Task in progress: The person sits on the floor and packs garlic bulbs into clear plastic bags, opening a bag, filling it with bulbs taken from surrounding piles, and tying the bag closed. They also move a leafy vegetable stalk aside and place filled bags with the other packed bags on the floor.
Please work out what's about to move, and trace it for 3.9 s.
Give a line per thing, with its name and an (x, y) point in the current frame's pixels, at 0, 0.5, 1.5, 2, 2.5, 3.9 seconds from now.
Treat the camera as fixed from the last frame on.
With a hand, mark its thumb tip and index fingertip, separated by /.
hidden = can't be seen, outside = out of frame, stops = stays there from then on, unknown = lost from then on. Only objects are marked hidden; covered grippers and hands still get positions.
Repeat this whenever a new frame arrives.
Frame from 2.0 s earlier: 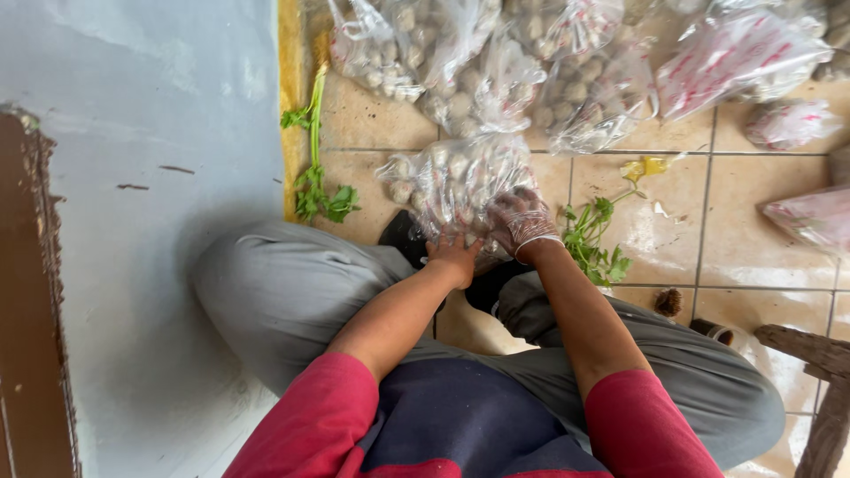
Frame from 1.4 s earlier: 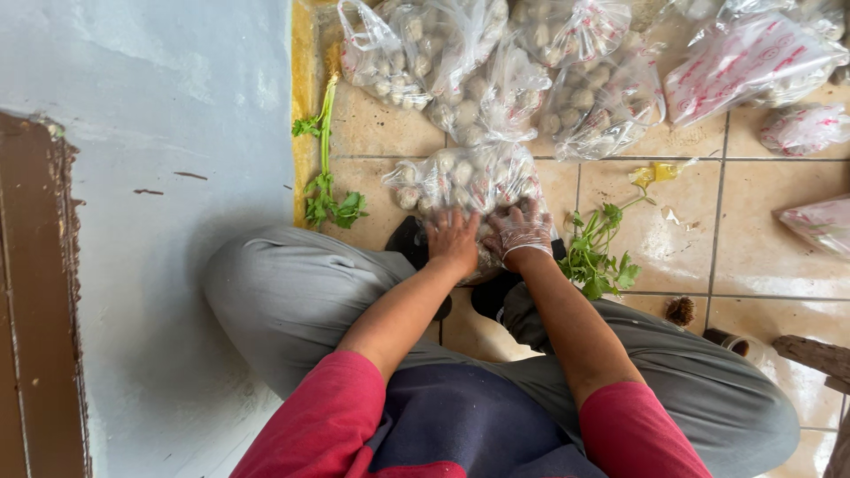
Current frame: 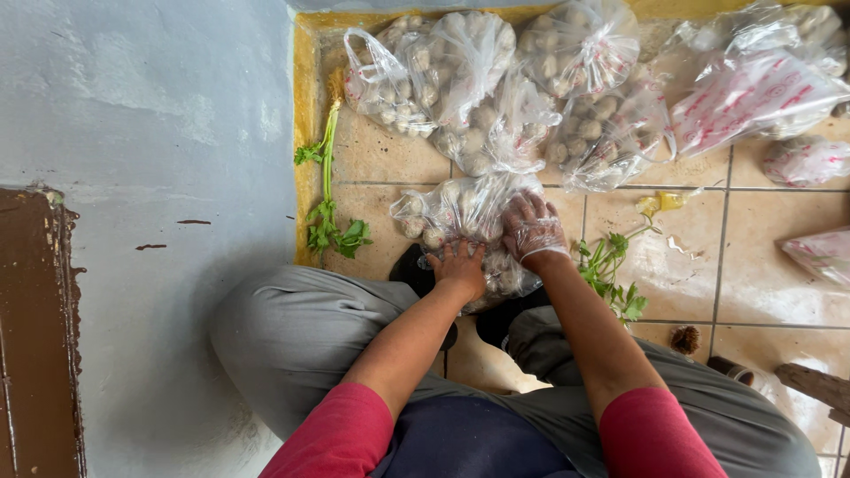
clear plastic bag of garlic bulbs: (471, 226) (463, 228) (476, 230) (484, 229) (482, 231) (538, 249)
left hand: (473, 278)/(481, 243) (473, 274)/(478, 241) (473, 281)/(478, 244) (476, 277)/(469, 246) (466, 276)/(466, 251) (497, 202)/(490, 219)
right hand: (506, 241)/(506, 210) (497, 194)/(484, 181) (463, 228)/(467, 196) (442, 222)/(442, 195) (450, 223)/(450, 200) (604, 323)/(630, 330)

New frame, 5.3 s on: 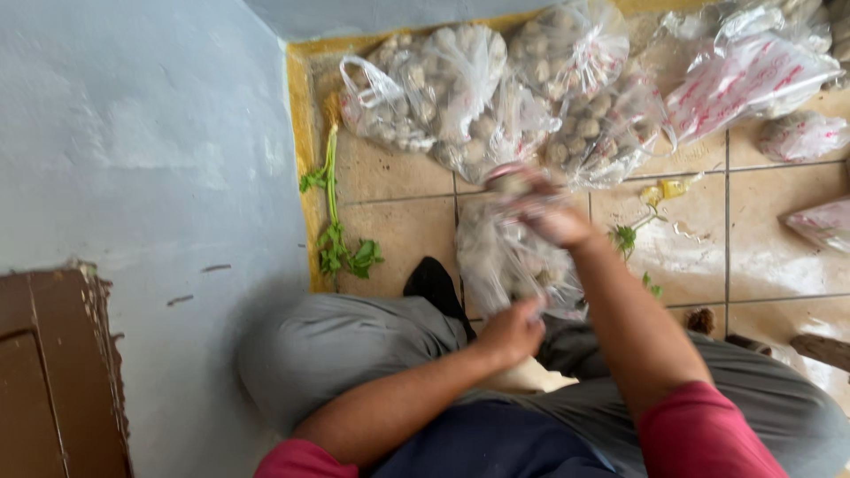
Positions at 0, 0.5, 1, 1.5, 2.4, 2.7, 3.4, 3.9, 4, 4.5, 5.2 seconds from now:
clear plastic bag of garlic bulbs: (511, 263) (520, 259) (540, 267) (537, 259) (532, 272) (532, 276) (543, 267) (523, 295) (528, 293) (535, 278) (523, 265)
leafy celery sprigs: (630, 252) (630, 252) (616, 267) (668, 236) (660, 291) stops
left hand: (544, 319)/(548, 292) (482, 271)/(487, 237) (505, 269)/(498, 238) (503, 259)/(503, 222) (511, 274)/(513, 257) (501, 267)/(502, 258) (504, 270)/(510, 273) (545, 306)/(551, 301) (546, 290)/(552, 290) (537, 271)/(541, 279) (521, 282)/(532, 246)
right hand: (502, 207)/(494, 184) (522, 296)/(525, 276) (585, 252)/(627, 240) (668, 213)/(665, 205) (626, 260)/(671, 220) (567, 316)/(587, 298) (627, 270)/(629, 262) (567, 244)/(560, 228) (551, 255)/(545, 239) (513, 341)/(515, 332) (531, 277)/(529, 273)

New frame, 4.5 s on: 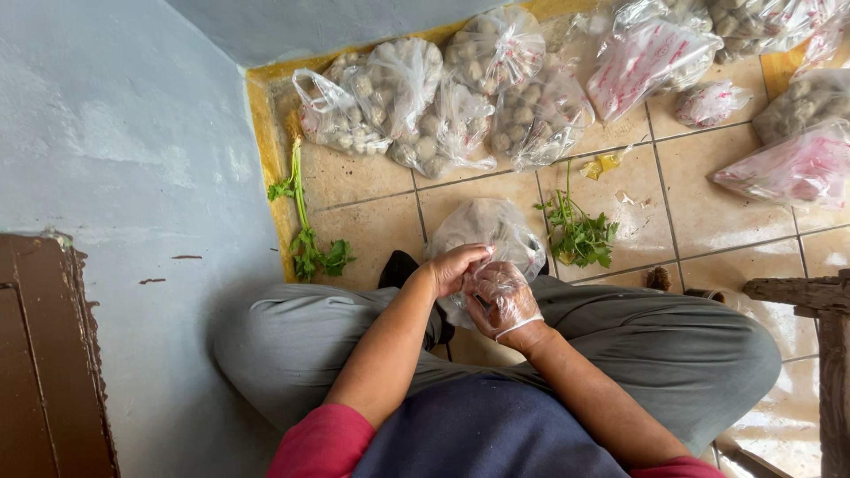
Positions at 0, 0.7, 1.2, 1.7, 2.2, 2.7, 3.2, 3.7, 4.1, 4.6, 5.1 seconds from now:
leafy celery sprigs: (579, 231) (579, 231) (579, 231) (579, 231) (579, 231) (579, 231) (585, 230) (583, 182) (466, 262) (488, 264) (488, 264)
small yellow leaf scrap: hidden hidden hidden hidden hidden hidden hidden (568, 254) (568, 254) (568, 254) (561, 197)
left hand: (490, 243)/(495, 251) (480, 260)/(486, 226) (470, 255)/(466, 259) (487, 232)/(486, 238) (475, 265)/(484, 229) (473, 263)/(487, 238) (459, 280)/(457, 293) (456, 273)/(449, 251) (461, 279)/(446, 241) (456, 265)/(451, 242) (448, 259)/(442, 235)
right hand: (471, 302)/(471, 293) (490, 255)/(489, 254) (512, 246)/(520, 247) (475, 257)/(471, 251) (475, 262)/(473, 264) (562, 220)/(563, 204) (553, 232)/(567, 201) (615, 179)/(599, 180) (475, 292)/(462, 267) (561, 187)/(573, 173) (559, 187)/(557, 175)

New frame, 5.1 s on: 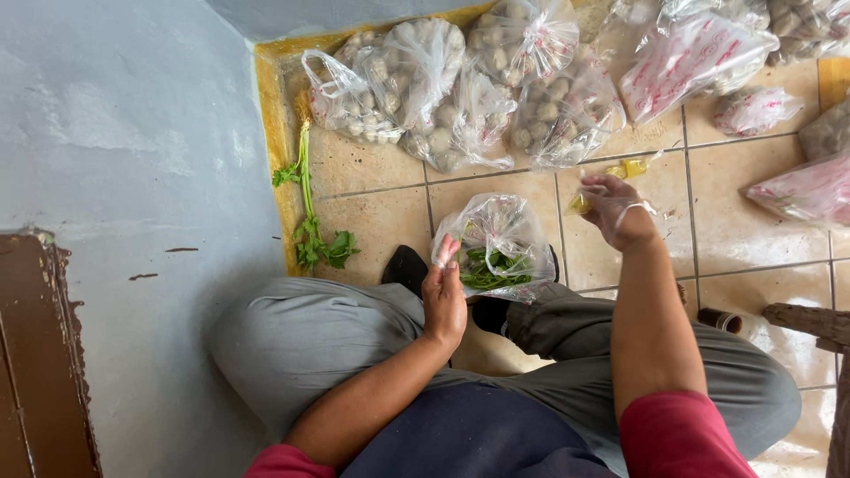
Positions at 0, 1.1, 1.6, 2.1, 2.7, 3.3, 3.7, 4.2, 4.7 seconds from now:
clear plastic bag of garlic bulbs: (494, 250) (494, 264) (466, 247) (463, 247) (463, 243) stops
leafy celery sprigs: (494, 268) (492, 279) hidden hidden hidden (474, 228) stops
left hand: (454, 263)/(449, 235) (466, 302)/(455, 300) (476, 236)/(481, 231) (448, 211)/(470, 206) (459, 221)/(451, 211) (462, 245)/(450, 238) (461, 238)/(443, 247) (488, 250)/(484, 254) (468, 215)/(470, 226)
right hand: (578, 193)/(578, 179) (529, 221)/(531, 228) (488, 238)/(479, 221) (471, 252)/(469, 244) (474, 240)/(479, 231) (494, 250)/(497, 249) (502, 240)/(508, 242) (480, 240)/(471, 236) (462, 251)/(452, 249)

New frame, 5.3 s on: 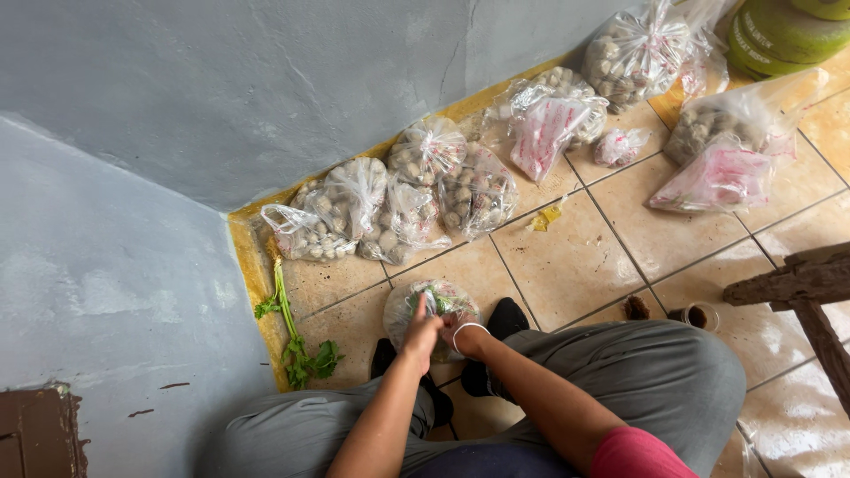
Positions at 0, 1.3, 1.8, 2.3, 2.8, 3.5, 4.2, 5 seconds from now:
clear plastic bag of garlic bulbs: (430, 317) (426, 323) (519, 274) outside outside outside outside outside
leafy celery sprigs: (433, 300) (425, 305) (554, 242) outside outside hidden hidden outside
left hand: (442, 314)/(423, 292) (249, 351)/(228, 332) (248, 361)/(246, 337) (229, 354)/(238, 341) (269, 326)/(271, 321) (310, 376)/(287, 354) outside outside
right hand: (435, 330)/(430, 328) (430, 324)/(425, 317) (527, 288)/(534, 248) outside outside (695, 386)/(703, 374) outside unknown

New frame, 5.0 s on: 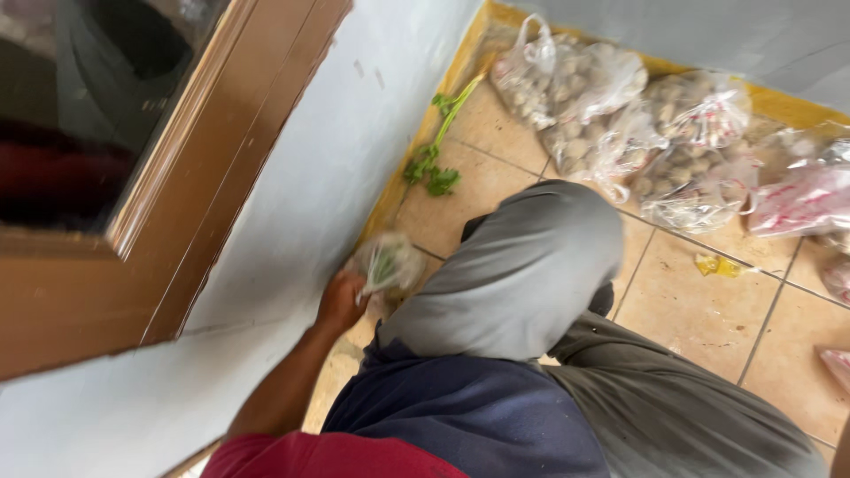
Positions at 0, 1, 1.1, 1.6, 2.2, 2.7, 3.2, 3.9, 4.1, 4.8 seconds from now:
red-printed pack of plastic bags: (801, 202) (801, 202) (801, 202) (801, 202) (801, 202) outside (698, 201) (635, 172) (634, 167) (634, 197)
left hand: (369, 293)/(363, 290) (354, 228)/(348, 224) (353, 222)/(347, 219) (360, 197)/(355, 198) (526, 271)/(547, 252) (569, 238)/(585, 213) (716, 154)/(706, 84) (610, 173)/(614, 120) (610, 178)/(625, 128) (622, 180)/(625, 144)

